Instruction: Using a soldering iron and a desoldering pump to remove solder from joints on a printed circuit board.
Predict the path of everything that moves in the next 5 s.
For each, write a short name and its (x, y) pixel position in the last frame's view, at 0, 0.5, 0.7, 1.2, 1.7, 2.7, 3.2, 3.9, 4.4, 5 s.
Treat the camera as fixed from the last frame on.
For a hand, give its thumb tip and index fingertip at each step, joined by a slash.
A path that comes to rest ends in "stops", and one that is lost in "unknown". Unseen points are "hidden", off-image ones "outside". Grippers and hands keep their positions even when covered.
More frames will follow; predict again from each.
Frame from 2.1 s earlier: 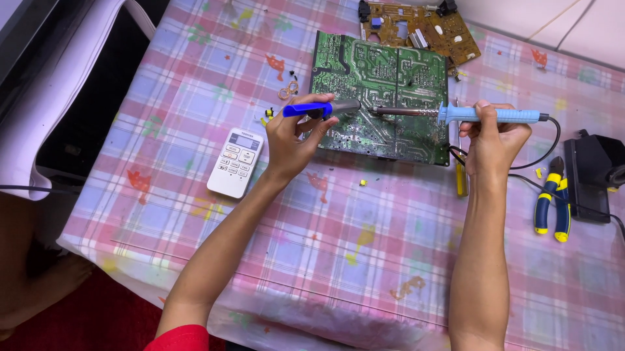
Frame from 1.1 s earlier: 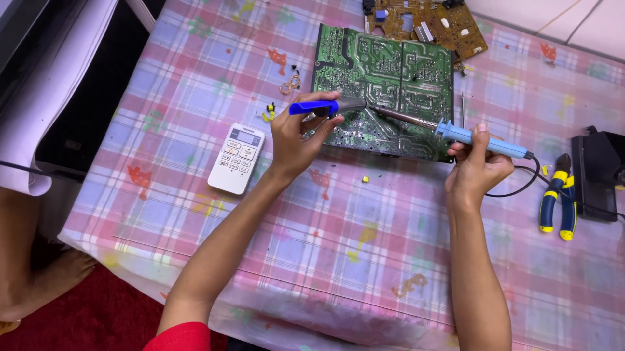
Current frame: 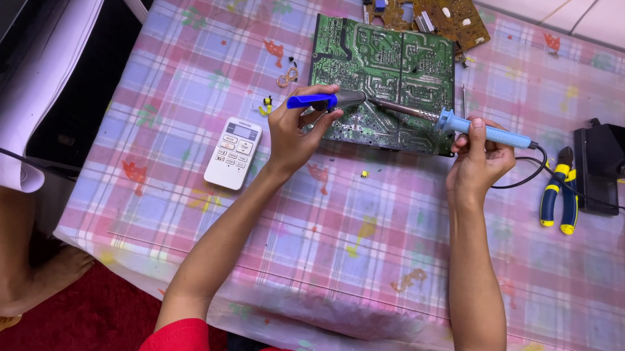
light blue soldering iron: (458, 124) (458, 125) (458, 124) (459, 128) (458, 128) (454, 92) (464, 104) (463, 103) (460, 101) (459, 99)
right hand: (478, 121)/(480, 124) (481, 119)/(479, 125) (481, 120)/(480, 128) (484, 128)/(480, 132) (482, 127)/(480, 131) (465, 77)/(467, 86) (486, 90)/(484, 99) (484, 89)/(478, 103) (480, 86)/(472, 101) (480, 87)/(474, 99)

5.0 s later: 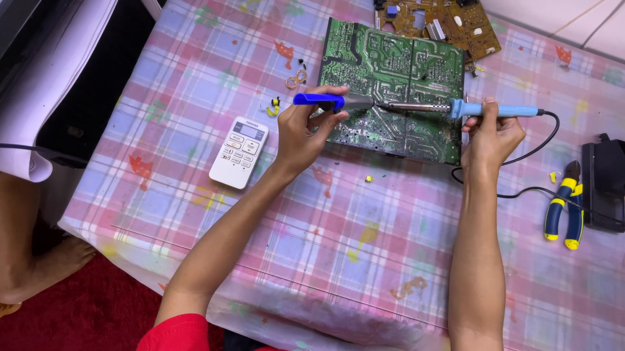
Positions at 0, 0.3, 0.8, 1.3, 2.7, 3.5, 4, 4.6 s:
light blue soldering iron: (468, 109) (469, 109) (469, 108) (470, 109) (468, 110) (478, 109) (482, 106) (476, 107)
blue and silver desoldering pump: (336, 101) (336, 102) (335, 102) (335, 102) (337, 104) (353, 106) (400, 45) (267, 92)
left hand: (347, 113)/(340, 92) (347, 114)/(341, 92) (347, 114)/(340, 92) (347, 114)/(341, 93) (348, 117)/(342, 94) (364, 118)/(361, 98) (406, 72)/(401, 44) (278, 93)/(281, 83)
right hand: (489, 98)/(482, 110) (491, 97)/(485, 109) (494, 98)/(486, 106) (494, 98)/(486, 108) (494, 98)/(486, 108) (505, 98)/(499, 108) (509, 97)/(504, 107) (503, 97)/(498, 106)

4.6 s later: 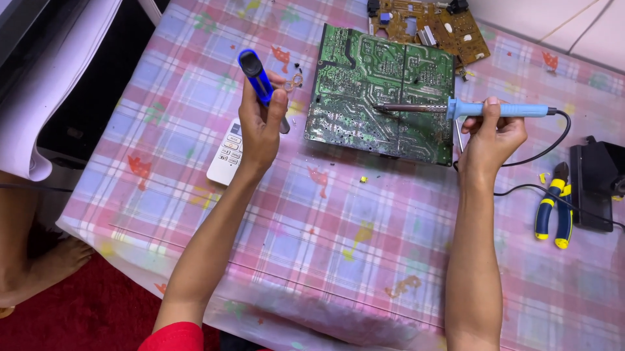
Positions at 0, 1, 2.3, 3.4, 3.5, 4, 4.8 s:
light blue soldering iron: (467, 109) (456, 106) (431, 74) (430, 65) (432, 63) (418, 60) (413, 60)
blue and silver desoldering pump: (265, 92) (275, 109) (291, 124) (292, 118) (293, 118) (300, 120) (303, 119)
left hand: (276, 93)/(279, 84) (273, 113)/(251, 113) (311, 132)/(292, 102) (307, 125)/(292, 93) (308, 126)/(293, 92) (315, 129)/(300, 88) (320, 129)/(308, 90)
right hand: (493, 99)/(488, 107) (471, 97)/(478, 98) (426, 68)/(439, 61) (427, 63)/(434, 58) (427, 60)/(434, 54) (414, 57)/(420, 48) (409, 58)/(414, 49)

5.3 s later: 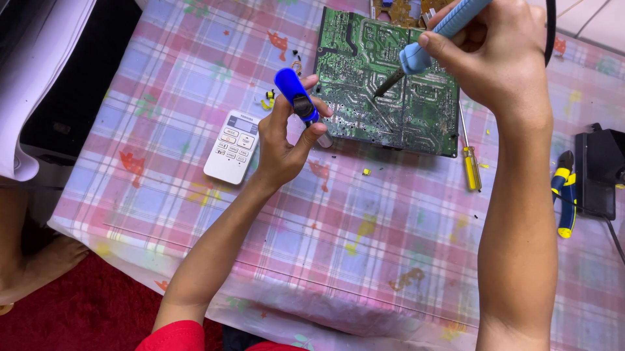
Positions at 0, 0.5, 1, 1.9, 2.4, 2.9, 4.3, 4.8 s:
light blue soldering iron: (428, 46) (464, 99) (464, 133) (455, 136) (444, 148) (435, 152) (414, 161) (420, 158)
blue and silver desoldering pump: (307, 112) (308, 113) (300, 107) (301, 106) (299, 104) (300, 105) (283, 96) (285, 96)
left hand: (323, 122)/(311, 81) (324, 121)/(312, 82) (318, 114)/(304, 78) (318, 114)/(304, 77) (317, 112)/(304, 76) (317, 113)/(304, 77) (302, 98)/(283, 70) (304, 98)/(287, 72)
right hand: (423, 37)/(436, 28) (478, 87)/(485, 91) (480, 130)/(481, 129) (470, 136)/(473, 135) (455, 152)/(464, 150) (439, 159)/(448, 155) (412, 174)/(415, 176) (420, 170)/(422, 174)

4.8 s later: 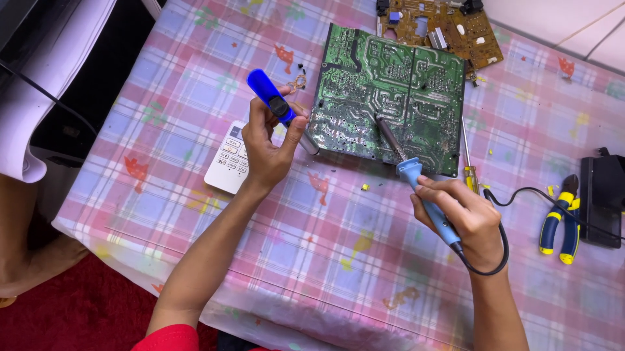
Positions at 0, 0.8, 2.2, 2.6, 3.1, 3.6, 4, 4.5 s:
light blue soldering iron: (416, 180) (429, 179) (423, 180) (423, 180) (417, 183) (415, 181) (417, 181) (410, 185)
right hand: (415, 193)/(418, 196) (437, 186)/(439, 183) (426, 189)/(433, 186) (423, 188)/(432, 186) (416, 192)/(425, 192) (413, 190)/(421, 189) (419, 188)/(425, 188) (407, 195)/(413, 194)

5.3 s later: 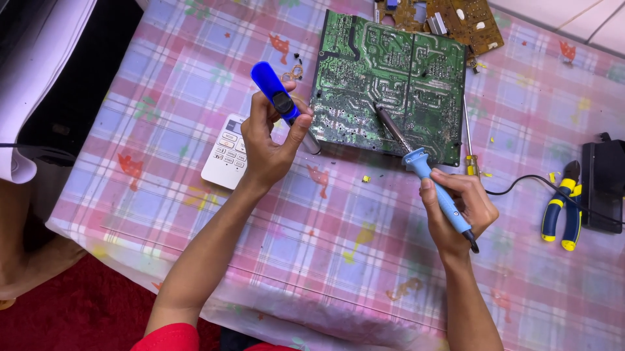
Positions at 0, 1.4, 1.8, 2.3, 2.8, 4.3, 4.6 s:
light blue soldering iron: (423, 172) (427, 171) (449, 108) (434, 81) (432, 66) (432, 72) (458, 91)
blue and silver desoldering pump: (288, 110) (287, 111) (281, 108) (284, 110) (294, 114) (318, 85) (325, 90)
left hand: (308, 115)/(292, 85) (306, 116)/(290, 86) (299, 111)/(283, 85) (302, 113)/(286, 86) (311, 119)/(291, 99) (333, 92)/(320, 73) (340, 97)/(328, 79)
right hand: (429, 178)/(435, 177) (431, 176)/(438, 178) (451, 96)/(455, 105) (428, 83)/(435, 77) (426, 62)/(444, 56) (428, 67)/(440, 63) (455, 83)/(472, 85)

